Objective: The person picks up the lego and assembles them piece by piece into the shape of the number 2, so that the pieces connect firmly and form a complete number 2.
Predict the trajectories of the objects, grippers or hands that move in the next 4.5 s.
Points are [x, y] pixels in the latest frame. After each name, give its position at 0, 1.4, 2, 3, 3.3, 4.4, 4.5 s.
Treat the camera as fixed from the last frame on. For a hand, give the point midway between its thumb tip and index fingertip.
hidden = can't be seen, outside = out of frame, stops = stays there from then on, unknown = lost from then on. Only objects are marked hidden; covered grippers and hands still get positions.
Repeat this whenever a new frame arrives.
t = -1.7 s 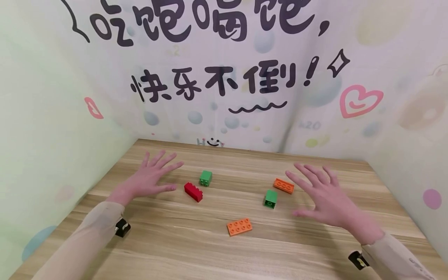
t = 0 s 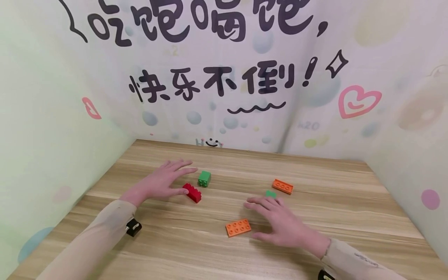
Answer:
green square lego brick: [204, 179] [204, 179] [204, 179] [205, 179] [208, 179] [215, 174] [215, 174]
left hand: [193, 180] [205, 178] [206, 179] [205, 180] [209, 178] [216, 175] [217, 174]

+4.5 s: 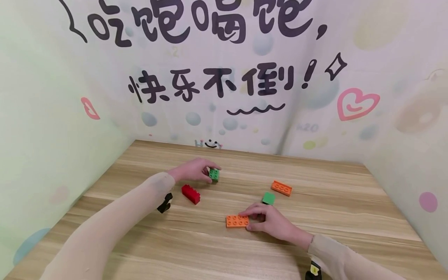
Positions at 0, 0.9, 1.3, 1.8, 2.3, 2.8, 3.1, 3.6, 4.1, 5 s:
green square lego brick: [214, 175] [214, 174] [214, 176] [218, 182] [223, 192] [227, 199] [230, 202] [232, 206] stops
left hand: [216, 175] [215, 174] [215, 175] [218, 182] [223, 190] [228, 198] [231, 201] [234, 204] stops

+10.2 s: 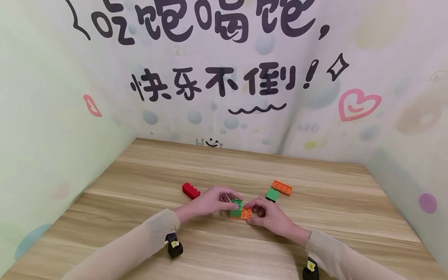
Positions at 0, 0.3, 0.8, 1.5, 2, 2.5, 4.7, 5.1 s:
left hand: [239, 203] [236, 196] [216, 176] [190, 177] [190, 180] [188, 185] [189, 199] [192, 196]

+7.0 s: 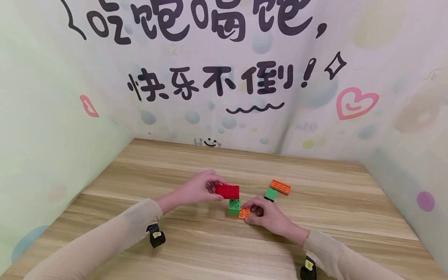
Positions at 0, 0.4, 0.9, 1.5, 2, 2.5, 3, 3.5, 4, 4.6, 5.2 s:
long red lego brick: [227, 191] [234, 194] [237, 197] [239, 201] stops
left hand: [225, 192] [231, 195] [234, 197] [236, 201] stops

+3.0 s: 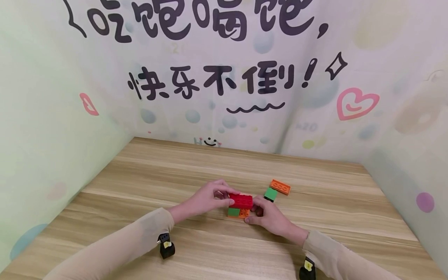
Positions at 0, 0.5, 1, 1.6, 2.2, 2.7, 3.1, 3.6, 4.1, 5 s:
right hand: [242, 213] [243, 214] [242, 214] [243, 214] [243, 214] [243, 214] [244, 215] [243, 215] [243, 215] [253, 208]

